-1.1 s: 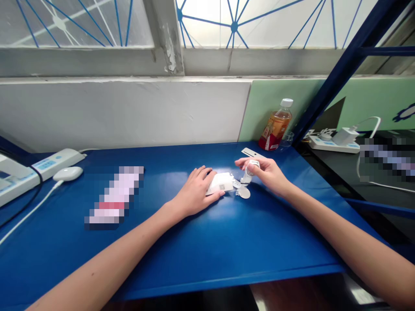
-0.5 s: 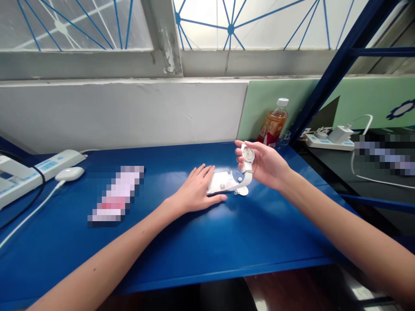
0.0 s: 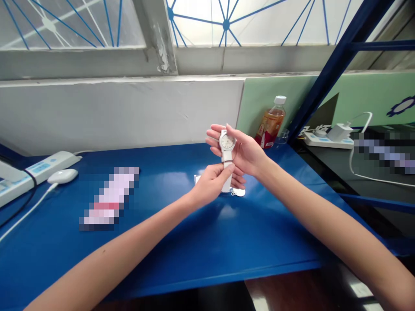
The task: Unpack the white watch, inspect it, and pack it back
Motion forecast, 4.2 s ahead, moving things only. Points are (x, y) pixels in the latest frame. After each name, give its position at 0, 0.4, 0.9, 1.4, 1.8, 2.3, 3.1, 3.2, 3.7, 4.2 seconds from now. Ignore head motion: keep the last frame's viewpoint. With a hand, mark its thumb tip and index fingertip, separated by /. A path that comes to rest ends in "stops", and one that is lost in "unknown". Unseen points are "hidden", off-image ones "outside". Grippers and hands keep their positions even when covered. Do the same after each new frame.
white wristwatch: (227, 152) (221, 161) (221, 161) (222, 160) (223, 160) (223, 155) (225, 158) stops
left hand: (240, 164)/(243, 177) (229, 167)/(239, 178) (227, 171)/(238, 181) (229, 172)/(240, 182) (229, 173)/(240, 182) (232, 169)/(233, 177) (237, 173)/(244, 182) (237, 174)/(246, 183) (234, 175)/(245, 183) (233, 175)/(243, 182)
right hand: (225, 128)/(213, 128) (216, 149)/(202, 148) (221, 142)/(202, 152) (225, 138)/(204, 148) (227, 134)/(204, 149) (223, 137)/(213, 143) (218, 149)/(208, 144) (218, 149)/(207, 145) (221, 141)/(205, 145) (227, 134)/(205, 144)

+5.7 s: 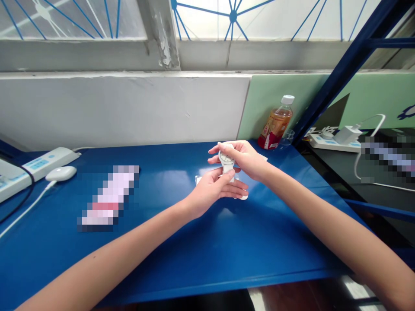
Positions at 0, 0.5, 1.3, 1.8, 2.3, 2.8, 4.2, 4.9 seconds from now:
white wristwatch: (226, 161) (228, 164) (230, 164) (229, 164) (227, 157) (225, 162) (241, 176) (235, 177)
clear plastic bag with white insert: (199, 180) (199, 180) (199, 180) (199, 180) (199, 180) (199, 180) (221, 184) (221, 184)
left hand: (240, 170)/(242, 174) (242, 173)/(246, 187) (241, 174)/(245, 187) (239, 172)/(243, 185) (224, 161)/(234, 171) (213, 158)/(227, 170) (221, 192)/(226, 177) (220, 192)/(225, 175)
right hand: (217, 143)/(211, 155) (230, 130)/(207, 149) (237, 126)/(209, 150) (237, 125)/(209, 150) (235, 148)/(215, 138) (234, 162)/(216, 150) (244, 166)/(245, 170) (239, 169)/(239, 173)

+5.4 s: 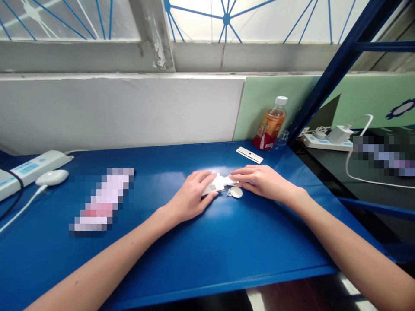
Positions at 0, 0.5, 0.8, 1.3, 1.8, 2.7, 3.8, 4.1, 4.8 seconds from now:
left hand: (216, 193)/(220, 177) (217, 195)/(221, 179) (218, 195)/(221, 179) (218, 196)/(221, 179) (216, 196)/(220, 179) (219, 199)/(220, 179) (219, 198)/(220, 180) (219, 198)/(220, 180) (221, 201)/(217, 176)
right hand: (238, 184)/(230, 180) (232, 183)/(227, 183) (233, 184)/(226, 183) (232, 187)/(224, 185) (223, 208)/(221, 188) (233, 191)/(223, 187) (235, 222)/(221, 184) (233, 216)/(218, 186) (229, 195)/(221, 176)

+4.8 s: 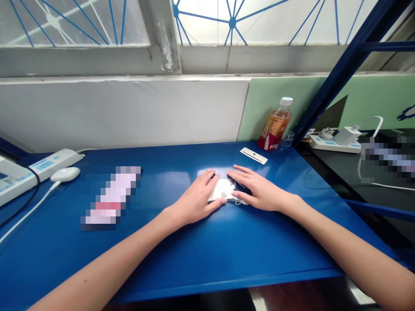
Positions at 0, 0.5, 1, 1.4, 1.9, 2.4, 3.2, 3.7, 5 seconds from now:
clear plastic bag with white insert: (222, 189) (222, 188) (225, 186) (227, 184) (233, 187) (232, 194) (229, 191) stops
left hand: (225, 201)/(222, 175) (215, 206)/(212, 176) (221, 197)/(222, 178) (219, 197)/(224, 176) (221, 207)/(216, 163) (225, 212)/(223, 176) (227, 217)/(222, 176) (226, 211)/(222, 174) (221, 202)/(219, 174)
right hand: (233, 194)/(225, 176) (239, 201)/(231, 176) (245, 181)/(233, 174) (247, 177)/(239, 176) (243, 168)/(242, 174) (239, 194)/(233, 170) (243, 211)/(235, 169) (240, 210)/(233, 170) (240, 194)/(236, 174)

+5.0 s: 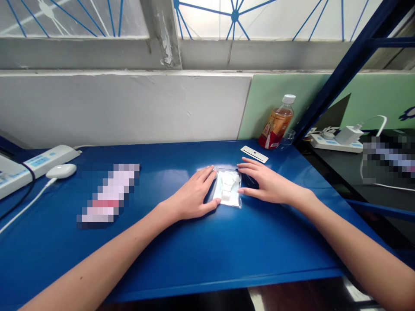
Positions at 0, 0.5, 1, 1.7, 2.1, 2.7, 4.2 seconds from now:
clear plastic bag with white insert: (228, 188) (223, 183) (224, 183) (225, 184) (226, 182) (226, 180) (224, 188)
left hand: (220, 201)/(219, 173) (218, 193)/(216, 173) (218, 199)/(212, 171) (218, 201)/(217, 175) (216, 188)/(216, 176) (215, 187)/(218, 168) (220, 203)/(216, 176)
right hand: (240, 193)/(236, 172) (241, 193)/(234, 172) (243, 198)/(235, 169) (244, 200)/(235, 172) (243, 189)/(234, 175) (243, 178)/(235, 167) (232, 194)/(229, 175)

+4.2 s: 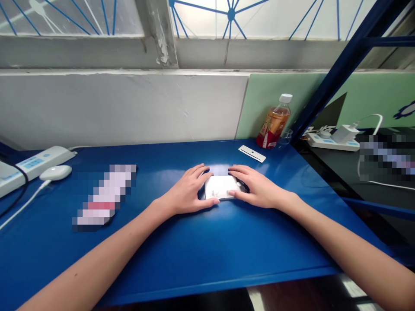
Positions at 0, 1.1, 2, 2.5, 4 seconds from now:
white wristwatch: hidden hidden hidden (238, 178) (255, 165)
right hand: (230, 193)/(227, 175) (244, 182)/(230, 173) (235, 190)/(229, 180) (245, 184)/(239, 180) (245, 158)/(242, 164)

